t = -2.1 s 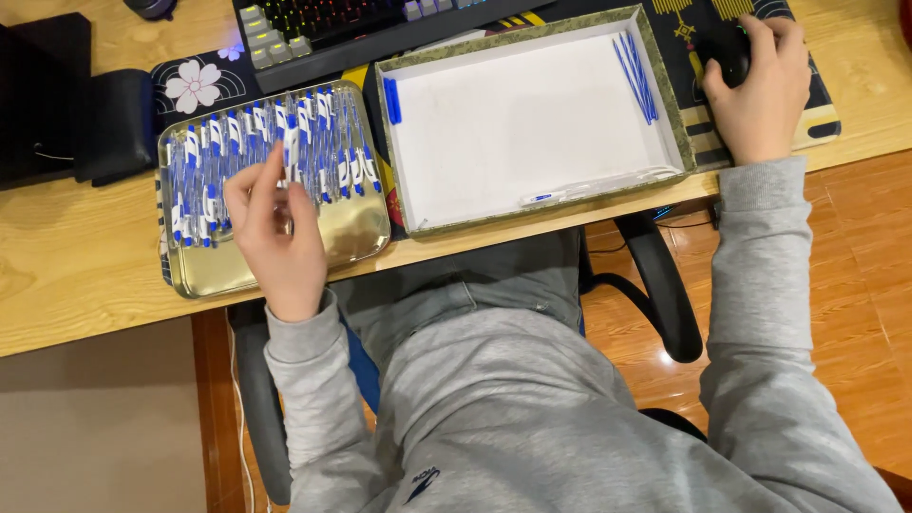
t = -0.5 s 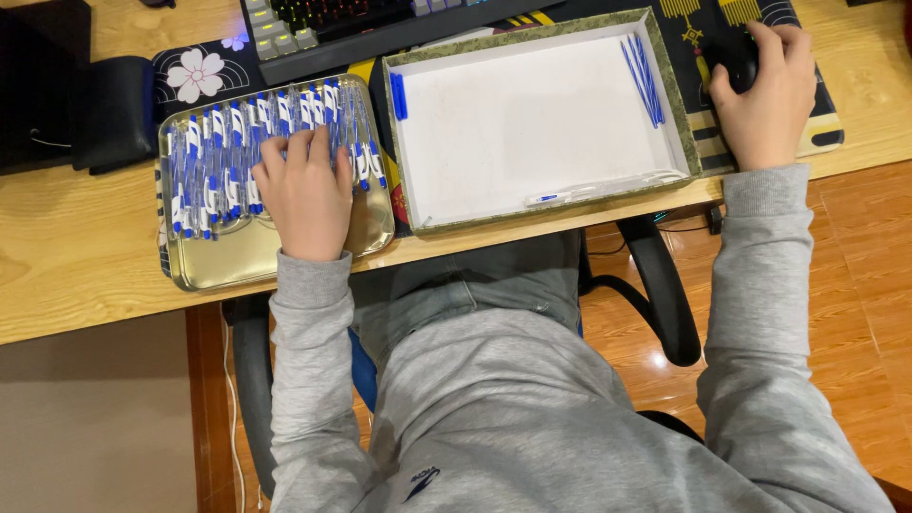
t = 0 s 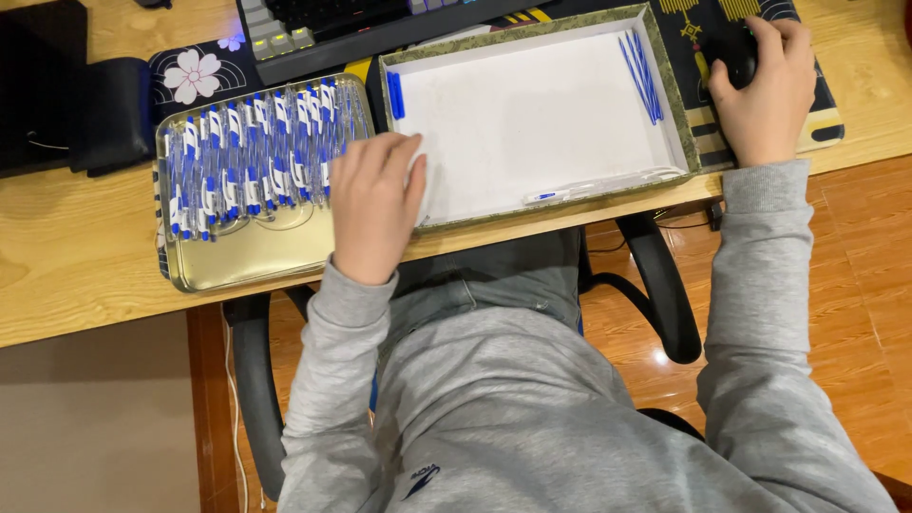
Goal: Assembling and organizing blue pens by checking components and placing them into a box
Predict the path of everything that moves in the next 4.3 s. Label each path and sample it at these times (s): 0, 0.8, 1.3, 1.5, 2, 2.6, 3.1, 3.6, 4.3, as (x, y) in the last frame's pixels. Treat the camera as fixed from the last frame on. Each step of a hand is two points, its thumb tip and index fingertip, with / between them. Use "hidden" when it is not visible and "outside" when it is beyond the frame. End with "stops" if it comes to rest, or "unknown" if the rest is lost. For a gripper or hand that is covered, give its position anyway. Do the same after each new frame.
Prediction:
black computer mouse: (731, 53) (737, 51) (735, 53) (735, 51) (736, 52) (734, 58) (735, 85) stops
clear pen barrel with white clip: (581, 190) (601, 185) (600, 185) (601, 180) (591, 159) (406, 267) (437, 312) (441, 309) (422, 286)
left hand: (424, 161)/(419, 138) (593, 188)/(579, 195) (591, 184)/(564, 187) (580, 178)/(565, 197) (574, 171)/(585, 150) (379, 281)/(390, 274) (391, 278)/(428, 311) (412, 274)/(440, 308) (423, 271)/(449, 280)
right hand: (722, 63)/(749, 21) (723, 63)/(754, 23) (723, 63)/(753, 23) (722, 63)/(753, 24) (723, 63)/(751, 22) (722, 63)/(753, 27) (472, 169)/(459, 151) (419, 223)/(418, 207) (432, 206)/(436, 207)

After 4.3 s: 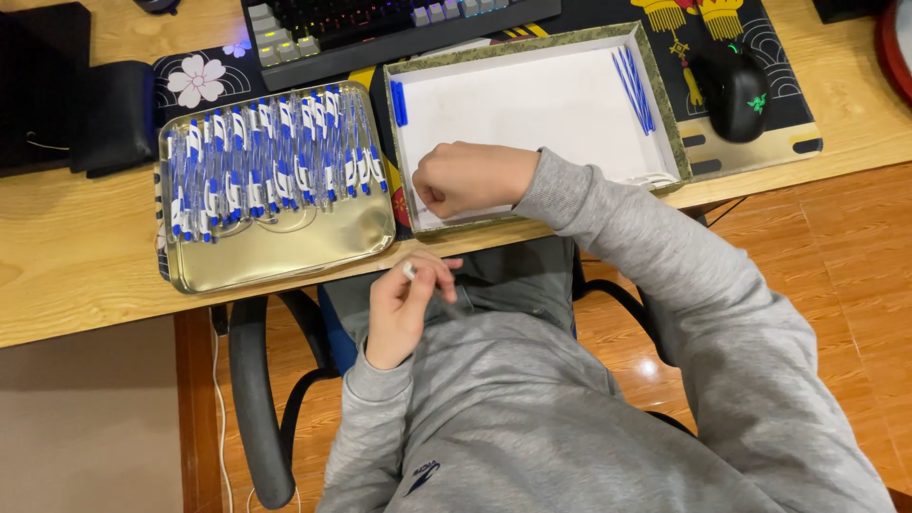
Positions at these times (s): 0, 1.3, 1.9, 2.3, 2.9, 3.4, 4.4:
black computer mouse: (731, 90) (731, 90) (719, 73) (708, 78) (706, 82) (702, 84) (716, 93)
clear pen barrel with white clip: (423, 285) (443, 283) (454, 285) stops
left hand: (429, 267)/(454, 277) (451, 274)/(463, 263) (455, 275)/(461, 271) (460, 281)/(467, 276) (464, 280)/(469, 273) (466, 275)/(475, 259) (472, 281)/(484, 263)
right hand: (435, 206)/(439, 208) (556, 134)/(547, 117) (708, 84)/(741, 40) (704, 92)/(722, 49) (700, 96)/(722, 50) (698, 94)/(710, 56) (625, 108)/(640, 97)

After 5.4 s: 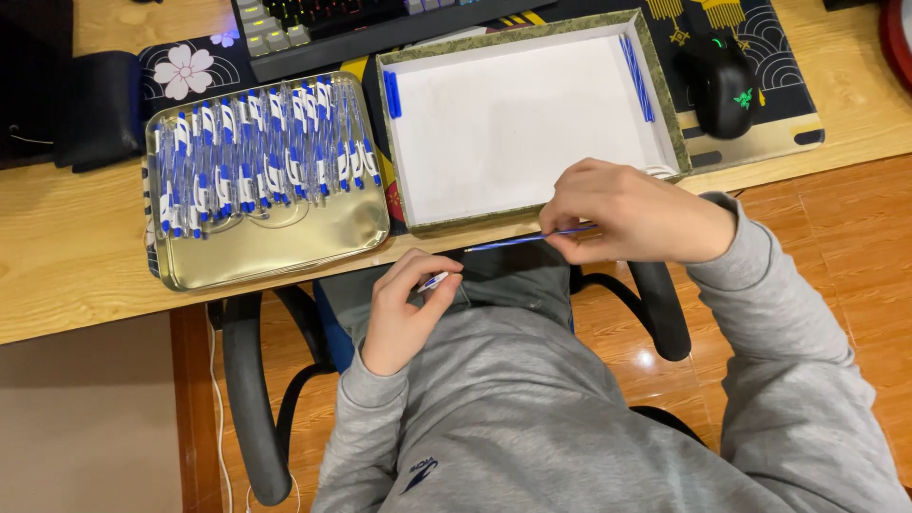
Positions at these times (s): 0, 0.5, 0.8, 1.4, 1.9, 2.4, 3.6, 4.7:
clear pen barrel with white clip: (443, 286) (442, 287) (446, 285) (432, 272) (428, 273) (429, 273) (433, 271) (454, 280)
blue ink refill: (530, 238) (510, 257) (500, 260) hidden hidden hidden hidden hidden
right hand: (546, 238)/(559, 236) (535, 254)/(543, 248) (532, 253)/(541, 247) (421, 162)/(423, 152) (422, 118)/(389, 88) (420, 113)/(395, 90) (422, 113)/(419, 101) (450, 220)/(438, 224)

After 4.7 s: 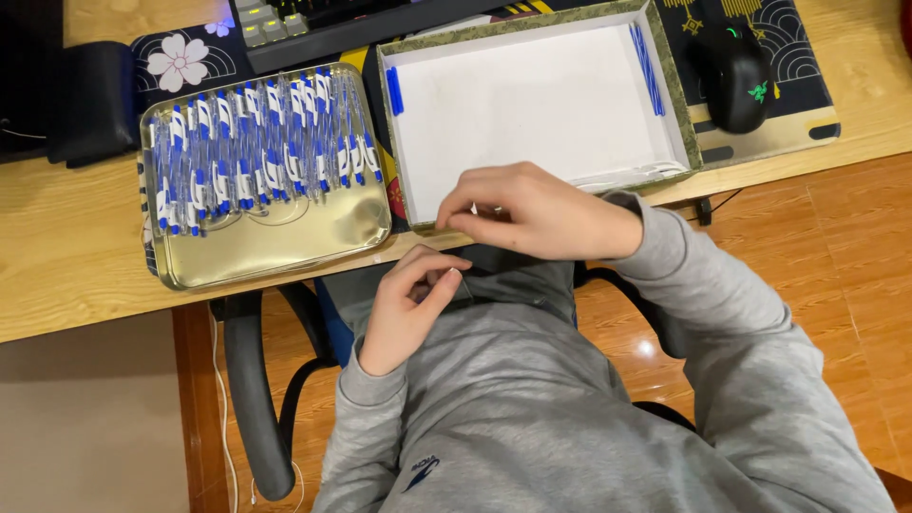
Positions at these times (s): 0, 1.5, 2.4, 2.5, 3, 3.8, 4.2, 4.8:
clear pen barrel with white clip: (456, 278) (445, 276) (462, 279) (470, 282) (450, 267) (303, 117) hidden hidden
blue pen plunger: hidden (450, 266) (491, 275) (503, 278) (482, 254) hidden hidden hidden
left hand: (456, 271)/(468, 262) (449, 271)/(453, 261) (455, 279)/(461, 267) (463, 283)/(471, 268) (450, 271)/(456, 254) (323, 99)/(325, 80) (331, 141)/(334, 105) (363, 184)/(336, 123)
right hand: (453, 219)/(441, 223) (459, 267)/(451, 264) (496, 277)/(483, 251) (502, 282)/(482, 239) (486, 307)/(472, 213) (555, 191)/(555, 143) (560, 170)/(547, 155) (606, 175)/(605, 175)

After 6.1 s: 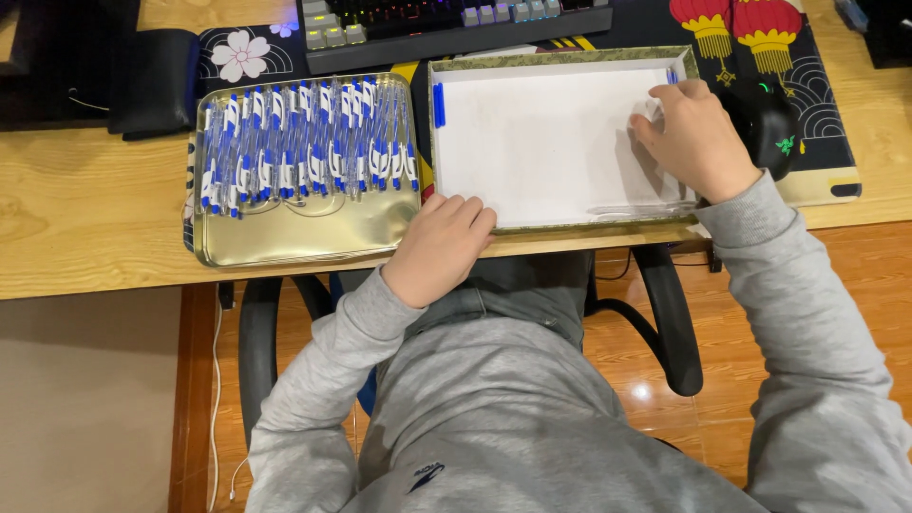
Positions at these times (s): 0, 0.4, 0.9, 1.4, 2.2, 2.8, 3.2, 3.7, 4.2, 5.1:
blue ink refill: (671, 100) (638, 117) (641, 111) (634, 114) (616, 132) (622, 138) (610, 213) (594, 220) (536, 267) (518, 293)
blue and white pen: hidden hidden hidden hidden hidden (372, 139) (545, 278) (504, 282) (445, 259) (463, 273)
blue pen plunger: hidden hidden hidden hidden hidden (411, 85) (468, 164) (540, 264) (442, 227) (405, 261)
left hand: (491, 231)/(481, 231) (492, 230)/(479, 231) (494, 231)/(479, 231) (498, 233)/(478, 232) (363, 183)/(358, 154) (342, 201)/(339, 176) (496, 285)/(506, 260) (502, 287)/(505, 259) (432, 257)/(452, 243) (441, 276)/(431, 265)
right hand: (634, 123)/(653, 91) (620, 140)/(621, 117) (619, 149)/(638, 120) (620, 151)/(633, 128) (631, 156)/(624, 135) (604, 151)/(602, 150) (609, 223)/(590, 238) (571, 228)/(564, 228) (520, 266)/(497, 262) (501, 288)/(477, 280)

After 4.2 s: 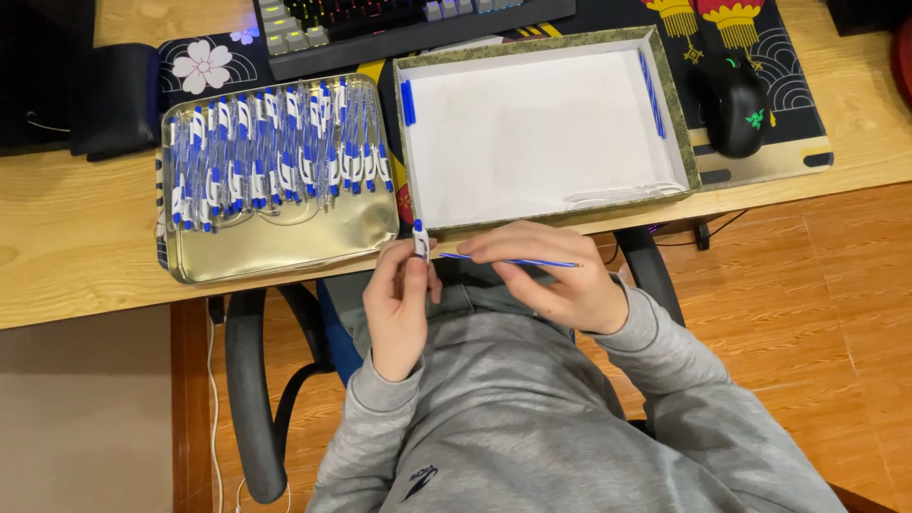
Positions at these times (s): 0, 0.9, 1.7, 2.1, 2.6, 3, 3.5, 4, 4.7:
blue ink refill: (510, 261) (494, 289) (491, 286) (490, 263) (498, 255) (480, 216) (464, 180) (437, 194) (466, 209)
blue and white pen: (423, 259) (441, 272) (443, 267) (454, 275) (450, 281) (467, 277) (460, 254) (460, 254) (457, 266)
blue pen plunger: (418, 227) (381, 264) (384, 255) (404, 275) (418, 290) (481, 269) (471, 210) (425, 217) (420, 210)
left hand: (410, 258)/(430, 242) (422, 276)/(412, 266) (427, 266)/(418, 257) (446, 275)/(428, 259) (457, 282)/(439, 268) (473, 278)/(467, 263) (465, 260)/(467, 238) (464, 259)/(465, 238) (446, 263)/(441, 233)
right hand: (494, 261)/(470, 259) (476, 284)/(453, 278) (472, 277)/(448, 273) (468, 265)/(451, 264) (477, 262)/(454, 264) (472, 272)/(462, 270) (455, 188)/(445, 174) (424, 206)/(419, 203) (449, 218)/(437, 216)

